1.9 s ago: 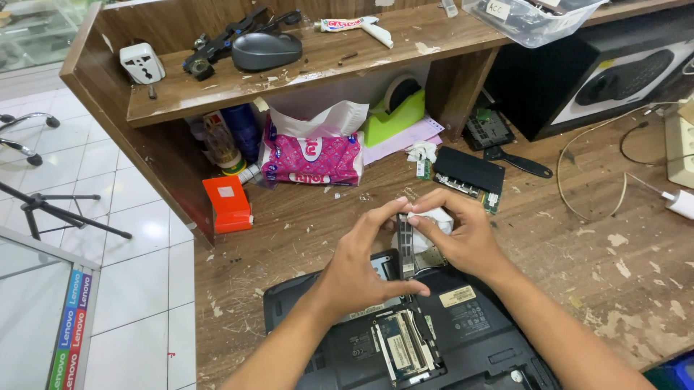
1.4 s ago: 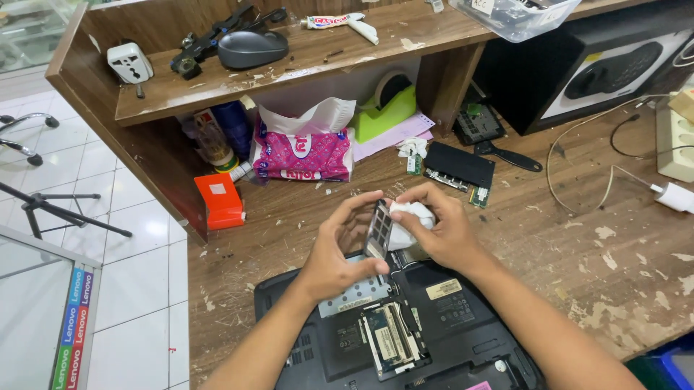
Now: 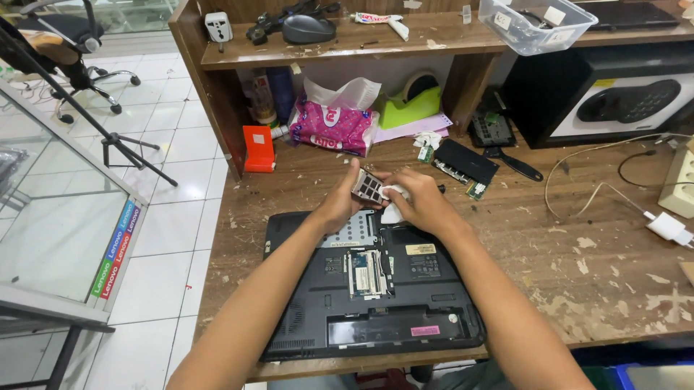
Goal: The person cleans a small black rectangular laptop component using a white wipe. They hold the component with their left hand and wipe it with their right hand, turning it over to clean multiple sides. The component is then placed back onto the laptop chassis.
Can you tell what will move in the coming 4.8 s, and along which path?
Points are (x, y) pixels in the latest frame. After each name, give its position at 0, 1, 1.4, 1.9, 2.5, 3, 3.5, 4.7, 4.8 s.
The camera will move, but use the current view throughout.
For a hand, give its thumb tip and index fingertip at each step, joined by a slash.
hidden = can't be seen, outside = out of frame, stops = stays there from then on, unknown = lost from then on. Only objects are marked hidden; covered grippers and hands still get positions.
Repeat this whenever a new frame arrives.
small black rectangular laptop cover with metal grid: (369, 187) (371, 200) (370, 198) (368, 187) (369, 191) (370, 194) (365, 195) (357, 178) (360, 180)
white wipe: (394, 205) (394, 203) (393, 199) (380, 184) (370, 164) (373, 170) (364, 176) (388, 190) (389, 190)
left hand: (353, 157)/(387, 171) (366, 170)/(384, 196) (358, 163)/(390, 185) (362, 151)/(365, 158) (364, 154)/(380, 166) (365, 159)/(371, 158) (372, 157)/(375, 163) (345, 137)/(374, 189) (349, 138)/(373, 193)
right hand: (384, 191)/(380, 186) (378, 194)/(379, 190) (377, 195)/(379, 191) (366, 182)/(369, 178) (371, 181)/(374, 171) (374, 183)/(374, 175) (373, 184)/(366, 175) (375, 182)/(375, 179) (376, 184)/(375, 179)

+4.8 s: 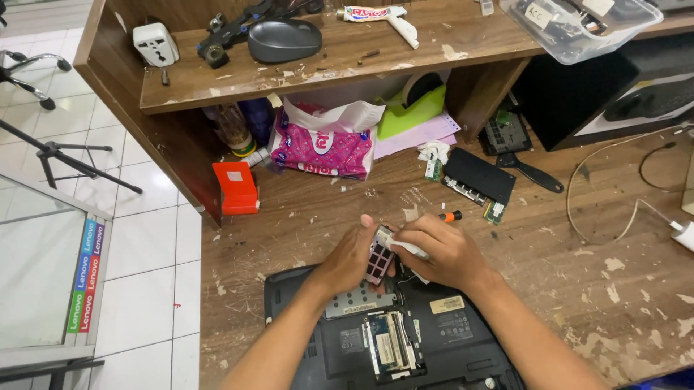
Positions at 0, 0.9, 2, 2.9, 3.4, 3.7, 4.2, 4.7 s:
small black rectangular laptop cover with metal grid: (380, 257) (381, 262) (384, 275) (383, 280) (380, 270) (384, 263) (385, 248) (384, 249)
white wipe: (411, 252) (405, 248) (402, 248) (407, 249) (407, 251) (406, 251) (398, 266) (401, 272)
left hand: (362, 206)/(395, 265) (408, 244)/(393, 264) (376, 222)/(400, 283) (379, 250)/(403, 272) (375, 224)/(399, 265) (371, 213)/(408, 235) (355, 213)/(404, 220) (361, 223)/(404, 222)
right hand: (394, 243)/(392, 240) (393, 243)/(392, 235) (388, 245)/(391, 241) (387, 246)/(398, 240) (395, 247)/(395, 244) (394, 247)/(394, 245) (386, 266)/(385, 266) (387, 272)/(385, 269)

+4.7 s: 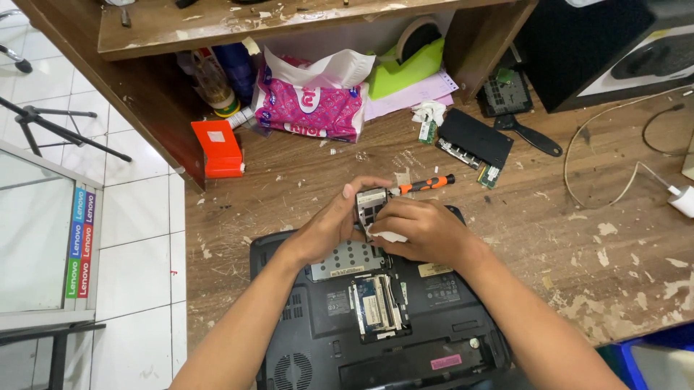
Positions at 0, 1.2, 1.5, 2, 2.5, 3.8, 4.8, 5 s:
small black rectangular laptop cover with metal grid: (371, 211) (382, 226) (382, 226) (385, 223) stops
white wipe: (388, 235) (401, 212) (404, 210) (406, 214) stops
left hand: (345, 183)/(393, 184) (375, 206)/(398, 174) (382, 206)/(397, 176) (394, 233)/(397, 190) (396, 237)/(398, 191) (394, 241)/(392, 200) stops
right hand: (374, 235)/(372, 233) (383, 210)/(380, 204) (385, 206)/(383, 203) (387, 205)/(386, 204) (387, 205)/(387, 205) (391, 203)/(394, 207) (390, 206)/(392, 207) (387, 211)/(388, 210)

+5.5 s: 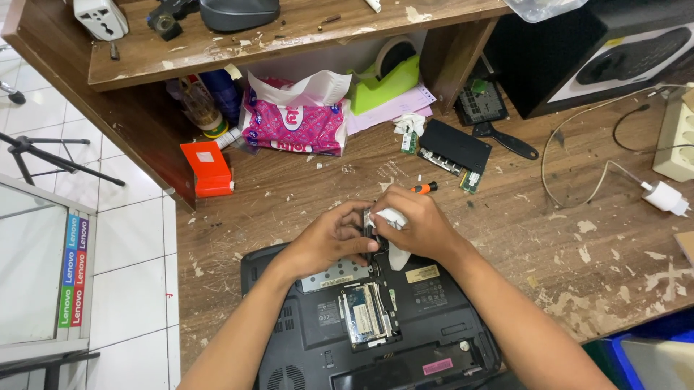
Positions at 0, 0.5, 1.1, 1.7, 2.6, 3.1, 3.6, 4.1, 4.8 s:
small black rectangular laptop cover with metal grid: (369, 230) (369, 230) (368, 230) (368, 230) (368, 231) (366, 230) (352, 211) (352, 211) (336, 206)
white wipe: (391, 223) (392, 226) (391, 225) (391, 223) (391, 225) (392, 223) (391, 216) (384, 211) (395, 207)
left hand: (379, 248)/(376, 208) (379, 249)/(376, 208) (378, 248)/(375, 209) (378, 247)/(375, 208) (378, 247)/(375, 208) (377, 239)/(375, 206) (340, 195)/(359, 175) (325, 189)/(364, 181) (259, 186)/(349, 170)
right hand: (373, 215)/(373, 215) (372, 221)/(372, 222) (375, 218)/(376, 218) (374, 216)/(373, 216) (374, 218)/(373, 218) (375, 217)/(374, 218) (375, 205)/(374, 203) (377, 216)/(379, 219) (381, 208)/(389, 205)

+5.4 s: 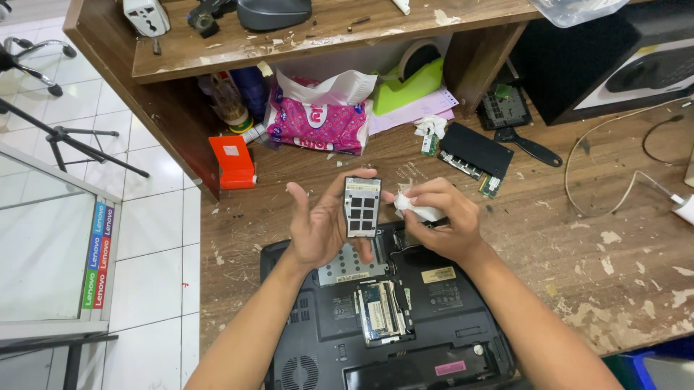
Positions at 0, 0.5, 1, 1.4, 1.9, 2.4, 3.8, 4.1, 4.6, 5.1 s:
small black rectangular laptop cover with metal grid: (361, 207) (366, 205) (376, 209) (377, 210) (378, 209) (378, 207) (379, 206) (381, 207) (374, 200) (381, 211)
white wipe: (418, 207) (419, 208) (413, 221) (411, 218) (413, 211) (408, 207) (419, 199) (419, 197) (426, 196) (420, 198)
left hand: (283, 185)/(374, 173) (292, 187)/(377, 171) (317, 193)/(386, 178) (318, 195)/(387, 179) (319, 195)/(388, 179) (318, 193)/(388, 178) (334, 198)/(387, 174) (383, 238)/(391, 171) (391, 246)/(377, 166) (394, 254)/(389, 177)
right hand: (401, 205)/(410, 205) (400, 203)/(409, 204) (403, 203)/(401, 196) (414, 198)/(410, 198) (425, 200)/(407, 198) (398, 206)/(414, 159) (401, 200)/(410, 188) (400, 197)/(410, 193) stops

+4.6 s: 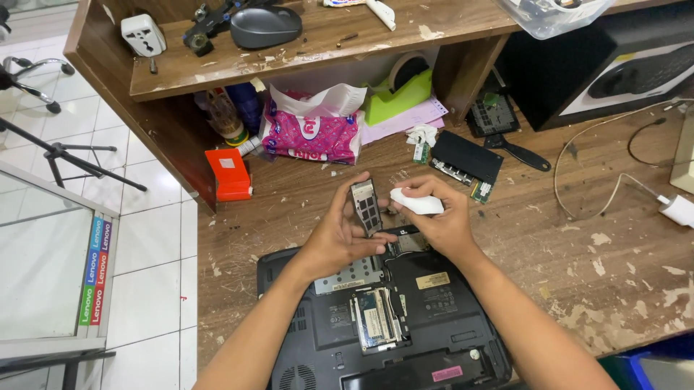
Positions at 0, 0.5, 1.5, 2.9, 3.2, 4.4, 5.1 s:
small black rectangular laptop cover with metal grid: (367, 208) (373, 219) (380, 228) stops
white wipe: (416, 203) (411, 204) (406, 208) (406, 211) (406, 211) (406, 219) (407, 218)
left hand: (384, 252)/(368, 174) (388, 260)/(380, 185) (385, 267)/(386, 200) (386, 265)/(386, 198) (384, 264)/(385, 195) (389, 271)/(388, 201) (389, 271)/(388, 202)
right hand: (390, 203)/(403, 199) (395, 204)/(401, 203) (390, 208)/(403, 215) (389, 211)/(402, 217) (390, 211)/(401, 216) (388, 219)/(400, 222) (388, 219)/(402, 222)

